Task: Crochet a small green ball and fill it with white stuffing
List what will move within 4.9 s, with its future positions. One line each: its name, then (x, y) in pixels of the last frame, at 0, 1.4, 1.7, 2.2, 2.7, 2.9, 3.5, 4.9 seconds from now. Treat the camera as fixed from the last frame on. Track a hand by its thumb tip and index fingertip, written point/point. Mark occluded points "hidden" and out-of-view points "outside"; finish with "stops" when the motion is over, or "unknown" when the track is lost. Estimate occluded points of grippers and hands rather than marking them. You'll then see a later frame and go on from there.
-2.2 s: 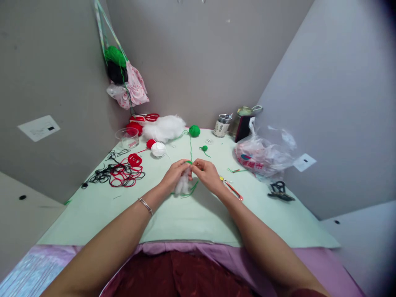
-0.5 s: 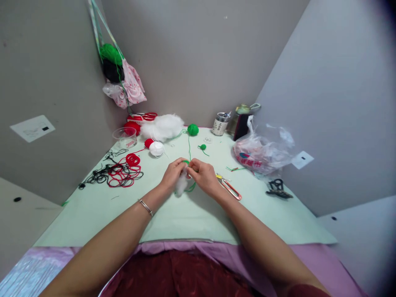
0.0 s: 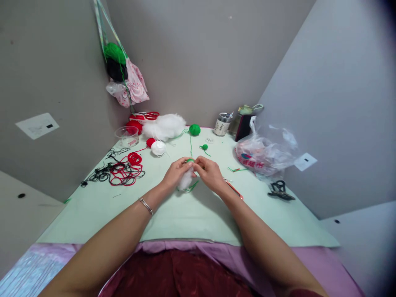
tuft of white stuffing: (186, 180) (186, 179) (182, 183) (187, 178) (184, 175) (183, 174) (174, 165) (162, 160)
green yarn scrap: hidden hidden hidden hidden hidden hidden (178, 177) (162, 169)

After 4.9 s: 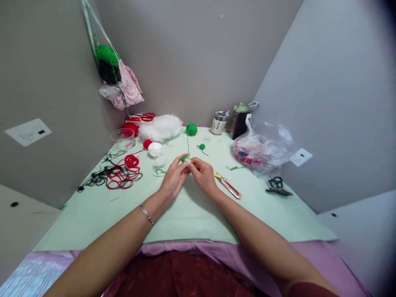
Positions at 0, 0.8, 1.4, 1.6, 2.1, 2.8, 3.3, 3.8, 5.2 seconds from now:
small green crochet piece: (184, 159) (173, 153) (182, 159) (182, 159) (183, 161) (180, 159) (175, 154) (180, 156) (189, 161)
yellow crochet hook: (217, 176) (208, 172) (198, 170) (194, 169) (202, 174) (201, 179) (196, 170) (192, 160) hidden
left hand: (190, 161)/(188, 156) (176, 154)/(176, 151) (185, 160)/(187, 157) (186, 160)/(187, 157) (187, 161)/(187, 165) (181, 161)/(184, 160) (176, 153)/(181, 154) (181, 159)/(186, 159) (191, 163)/(193, 163)
right hand: (187, 163)/(187, 168) (210, 170)/(206, 168) (195, 163)/(190, 168) (191, 167)/(188, 173) (190, 165)/(187, 171) (187, 168)/(181, 176) (195, 170)/(192, 171) (189, 161)/(190, 171) (191, 163)/(195, 170)

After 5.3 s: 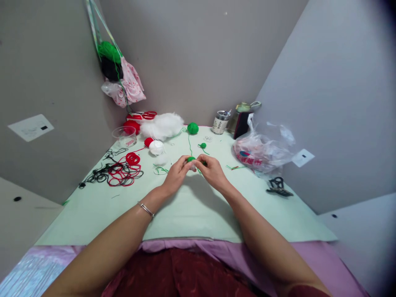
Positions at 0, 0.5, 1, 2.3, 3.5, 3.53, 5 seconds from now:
small green crochet piece: (191, 160) (189, 162) (189, 161) (190, 158) (185, 169) (184, 172) (188, 173)
tuft of white stuffing: (160, 160) (160, 160) (160, 160) (160, 160) (160, 157) (160, 157) (191, 154)
left hand: (193, 161)/(194, 161) (191, 160)/(193, 163) (193, 163)/(191, 164) (193, 160)/(194, 160) (165, 154)/(164, 151) (165, 154)/(163, 151) (188, 161)/(187, 155)
right hand: (194, 162)/(196, 169) (190, 165)/(196, 170) (191, 165)/(194, 170) (190, 160)/(196, 168) (188, 171)/(190, 177) (188, 173)/(190, 179) (195, 156)/(196, 156)

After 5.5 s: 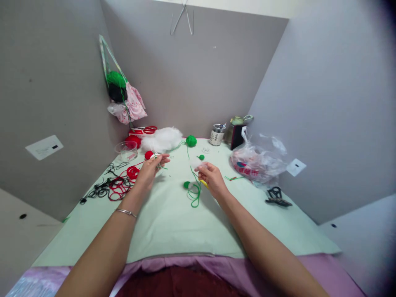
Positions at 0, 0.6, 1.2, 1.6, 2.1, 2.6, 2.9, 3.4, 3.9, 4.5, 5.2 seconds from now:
small green crochet piece: (187, 185) (187, 185) (187, 185) (187, 185) (186, 185) (188, 172) (187, 175) (182, 177) hidden hidden hidden
tuft of white stuffing: (200, 167) (180, 193) (180, 193) (180, 193) (181, 191) (171, 174) (179, 183) (179, 183) (183, 182) (185, 175) (178, 170)
green yarn scrap: (162, 166) (179, 170) (198, 169) (233, 178) (240, 179) stops
left hand: (163, 155)/(168, 157) (186, 167)/(193, 165) (169, 159)/(170, 163) (152, 156)/(154, 158) (183, 187)/(182, 182) (176, 163)/(177, 167) (190, 175)/(188, 175) (185, 171)/(186, 170) (183, 169)/(185, 170) (187, 175)/(191, 171) (181, 168)/(181, 167)
right hand: (197, 166)/(198, 169) (184, 175)/(183, 178) (206, 170)/(203, 173) (236, 163)/(234, 167) (191, 188)/(181, 184) (189, 174)/(189, 170) (185, 180)/(188, 174) (196, 167)/(200, 174) (184, 176)/(188, 187) (185, 175)/(188, 185) (186, 173)/(188, 183)

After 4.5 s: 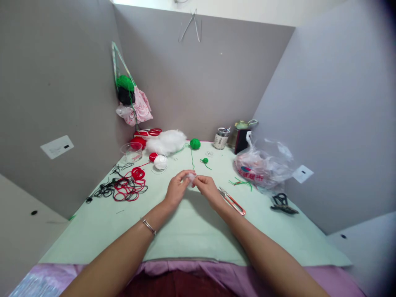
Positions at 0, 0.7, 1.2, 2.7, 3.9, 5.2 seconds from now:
tuft of white stuffing: (191, 178) (184, 173) (192, 175) (191, 177) (185, 176) (191, 178)
left hand: (192, 178)/(196, 174) (186, 170)/(186, 170) (191, 183)/(195, 174) (194, 175)/(194, 168) (189, 171)/(187, 167) (196, 178)/(193, 177)
right hand: (191, 178)/(193, 188) (191, 176)/(193, 185) (192, 177)/(194, 185) (192, 179)/(190, 184) (189, 180)/(188, 185) (196, 177)/(195, 172)

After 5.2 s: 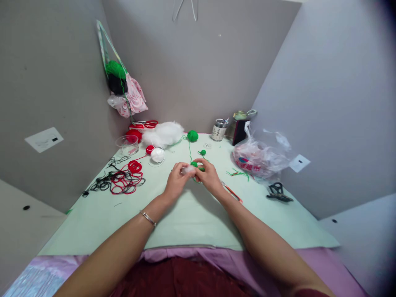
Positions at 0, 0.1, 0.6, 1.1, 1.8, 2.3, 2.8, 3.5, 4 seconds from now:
left hand: (193, 170)/(191, 169) (195, 172)/(191, 170) (186, 162)/(185, 163) (189, 168)/(190, 162) (188, 164)/(187, 162) (188, 164)/(188, 164) unknown
right hand: (193, 169)/(192, 164) (192, 169)/(193, 164) (192, 167)/(190, 163) (190, 170)/(184, 163) (190, 168)/(189, 163) (192, 166)/(190, 161) (190, 170)/(183, 164) (187, 171)/(184, 164) (190, 169)/(190, 167)

